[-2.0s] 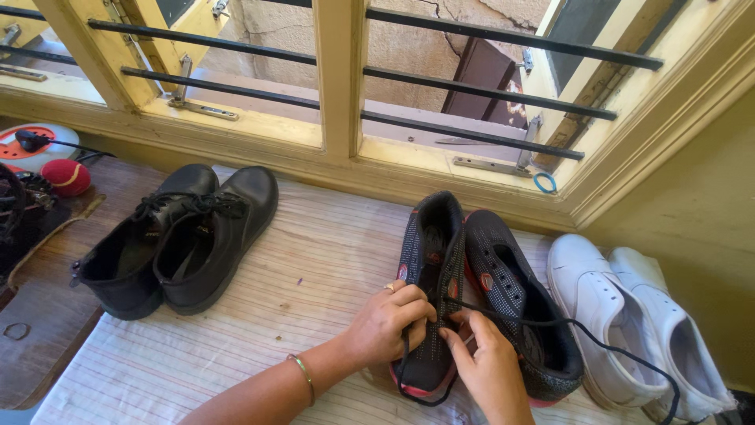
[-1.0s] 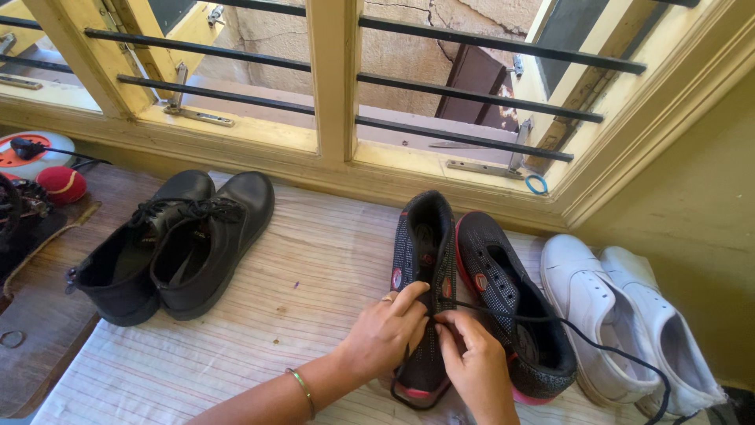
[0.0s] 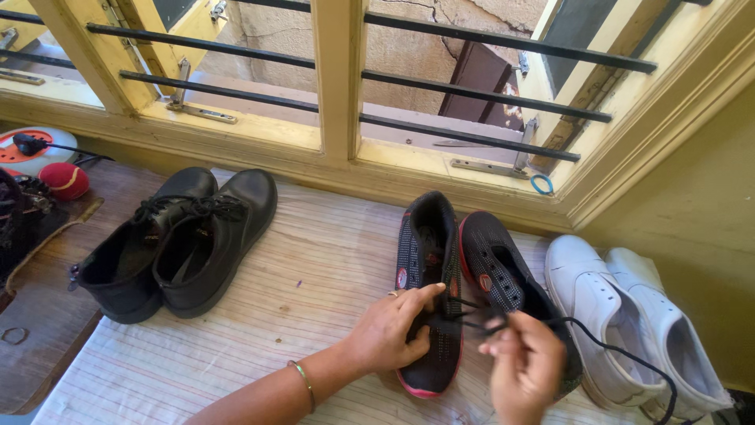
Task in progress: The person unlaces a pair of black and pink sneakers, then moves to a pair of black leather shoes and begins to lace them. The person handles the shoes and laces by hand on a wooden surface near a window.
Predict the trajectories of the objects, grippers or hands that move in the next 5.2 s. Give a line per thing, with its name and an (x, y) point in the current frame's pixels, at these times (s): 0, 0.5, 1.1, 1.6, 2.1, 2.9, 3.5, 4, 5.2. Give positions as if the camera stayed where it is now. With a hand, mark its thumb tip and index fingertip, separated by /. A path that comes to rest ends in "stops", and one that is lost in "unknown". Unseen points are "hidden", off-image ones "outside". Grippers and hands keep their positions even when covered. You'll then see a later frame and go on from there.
black shoelace: (554, 320) (573, 335) (562, 330) (557, 319) stops
left hand: (425, 330)/(441, 283) (424, 328)/(436, 301) (423, 327)/(431, 315) (424, 330)/(436, 325) (422, 328)/(430, 317) (422, 328)/(431, 320) (419, 329)/(427, 318) (422, 330)/(427, 319) (420, 328)/(436, 304)
right hand: (503, 326)/(510, 310) (741, 419)/(734, 408) (621, 384)/(611, 369) (464, 328)/(464, 309) (448, 331)/(455, 325) (447, 336)/(455, 315) (457, 349)/(465, 353) (448, 336)/(457, 313) (460, 325)/(472, 292)

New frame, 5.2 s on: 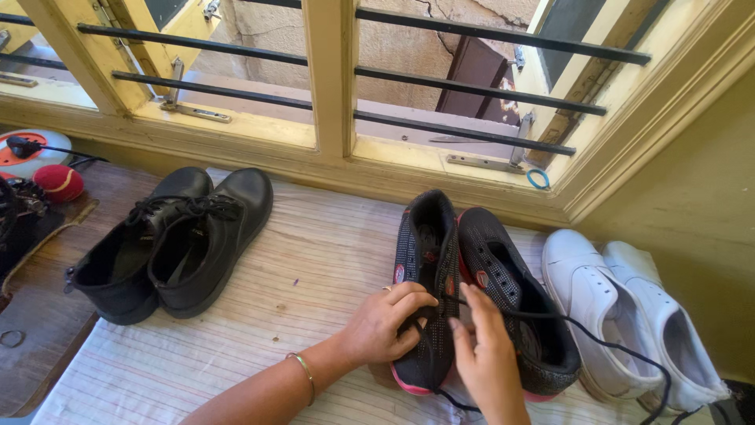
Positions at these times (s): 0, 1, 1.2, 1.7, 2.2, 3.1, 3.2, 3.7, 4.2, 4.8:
black shoelace: (554, 315) (591, 356) (590, 353) (584, 326) outside outside outside outside outside outside
right hand: (456, 321)/(468, 289) (678, 386)/(696, 366) (507, 342)/(513, 308) (529, 301)/(529, 299) outside outside outside outside outside outside

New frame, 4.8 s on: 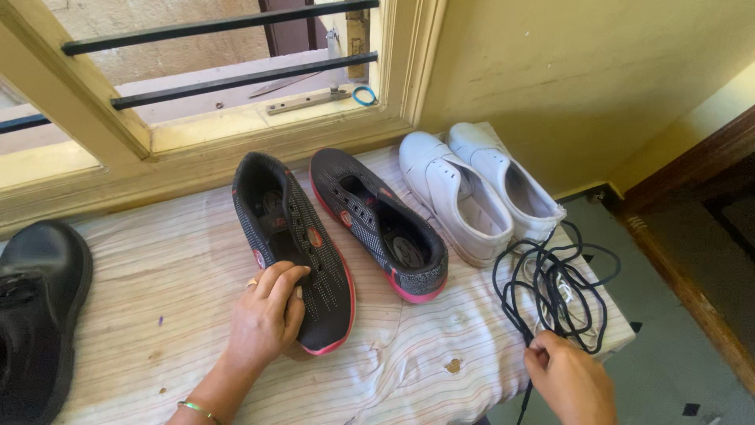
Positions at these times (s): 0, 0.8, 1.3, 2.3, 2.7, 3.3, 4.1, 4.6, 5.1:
black and pink sneaker: (294, 250) (295, 250) (305, 252) (333, 252) (327, 234) (320, 232) (322, 226) stops
black and pink sneaker: (379, 226) (379, 226) (379, 226) (379, 226) (379, 226) (396, 227) (399, 233) (394, 233) (388, 222)
black shoelace: (547, 289) (543, 274) (538, 297) (532, 282) stops
left hand: (297, 290)/(304, 270) (298, 290)/(302, 266) (312, 227)/(273, 199) (293, 245)/(310, 240) (299, 230)/(313, 229) (410, 245)/(366, 216) (381, 235)/(374, 202) (368, 275)/(364, 222) (369, 276)/(364, 218)
right hand: (526, 354)/(538, 353) (541, 301)/(548, 287) (520, 299)/(519, 290) (510, 303)/(510, 297) (506, 305)/(503, 300) (504, 307)/(502, 298) (500, 307)/(499, 297) (407, 314)/(423, 268) (401, 299)/(420, 257)

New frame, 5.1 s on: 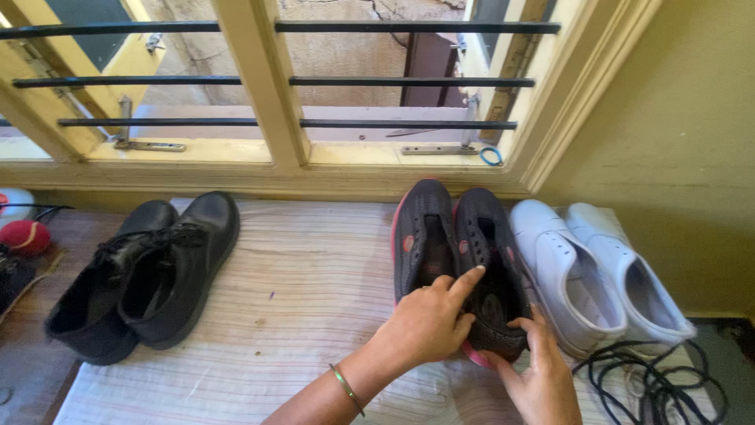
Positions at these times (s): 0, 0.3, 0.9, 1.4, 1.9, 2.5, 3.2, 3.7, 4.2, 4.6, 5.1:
black and pink sneaker: (423, 260) (436, 262) (436, 262) (436, 262) (436, 262) (321, 255) (124, 240) (92, 282) stops
black and pink sneaker: (490, 275) (492, 262) (492, 262) (492, 262) (485, 266) (376, 269) (180, 261) (167, 274) stops
black leather shoe: (106, 281) (106, 281) (100, 273) (96, 272) (77, 302) outside outside (266, 320) (389, 320) (391, 329) (382, 333)
black leather shoe: (179, 269) (179, 269) (179, 269) (187, 267) (179, 312) outside outside (359, 345) (458, 337) (446, 328) (446, 328)
white canvas shoe: (565, 276) (565, 276) (565, 276) (565, 276) (565, 276) (565, 276) (565, 276) (565, 276) (565, 276) (553, 277) (568, 249)
white canvas shoe: (628, 274) (628, 274) (628, 274) (628, 274) (628, 274) (628, 274) (628, 274) (628, 274) (628, 274) (607, 262) (636, 230)
left hand: (470, 319)/(479, 264) (434, 309)/(437, 257) (129, 271)/(83, 268) (141, 273)/(113, 274) (107, 332)/(77, 330) outside outside (280, 375)/(262, 350) (424, 342)/(408, 330) (411, 360)/(404, 337) (233, 330)/(228, 317)
right hand: (488, 354)/(519, 318) (504, 350)/(534, 324) (406, 375)/(403, 370) (402, 372)/(397, 365) (472, 294)/(504, 268) (353, 263)/(343, 233) (117, 284)/(115, 272) (468, 310)/(473, 277) (615, 349)/(653, 331) (595, 294)/(629, 287) (622, 272)/(640, 261)

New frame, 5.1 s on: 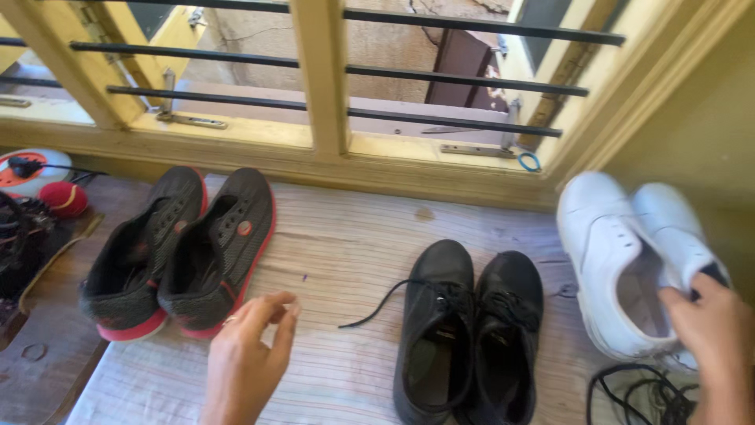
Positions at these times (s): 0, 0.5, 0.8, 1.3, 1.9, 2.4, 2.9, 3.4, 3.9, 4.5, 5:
black and pink sneaker: (144, 254) (144, 254) (144, 254) (144, 254) (140, 240) (151, 238) (161, 231) (154, 232) stops
black leather shoe: (434, 333) (434, 333) (434, 333) (434, 333) (434, 333) (434, 333) (434, 333) (434, 333) (434, 333) (453, 349) (550, 271)
white canvas shoe: (611, 266) (393, 220) (322, 202) (288, 244) stops
white canvas shoe: (684, 254) (422, 252) (355, 243) (327, 250) (326, 252) (331, 251) (333, 256) (341, 257) stops
left hand: (294, 311)/(289, 298) (248, 327)/(241, 311) (241, 330)/(235, 312) (243, 322)/(237, 304) (168, 264)/(137, 248) (180, 251)/(135, 231) (174, 246)/(146, 218) (312, 255)/(314, 218) (469, 312)/(468, 273) (452, 339)/(459, 291) (530, 248)/(549, 213)
right hand: (664, 294)/(682, 285) (434, 231)/(431, 213) (353, 215)/(357, 193) (317, 264)/(338, 228) (308, 270)/(329, 223) (304, 270)/(325, 220) (300, 273)/(321, 226) (449, 309)/(445, 285) (591, 392)/(590, 380) (572, 397)/(568, 382) (568, 406)/(565, 395)

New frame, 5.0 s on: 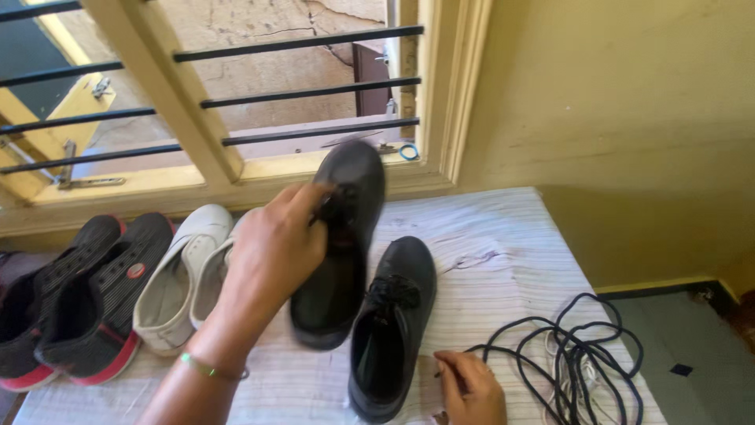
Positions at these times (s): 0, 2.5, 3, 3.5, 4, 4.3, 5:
black leather shoe: (337, 242) (482, 242) stops
black leather shoe: (392, 328) (392, 328) (392, 328) (392, 328) (392, 328) (382, 322) (343, 304)
right hand: (442, 365)/(440, 355) (424, 363)/(424, 353) (426, 360)/(427, 351) (414, 356)/(415, 345) (430, 372)/(429, 361) (431, 361)/(429, 348) (437, 353)/(440, 341)

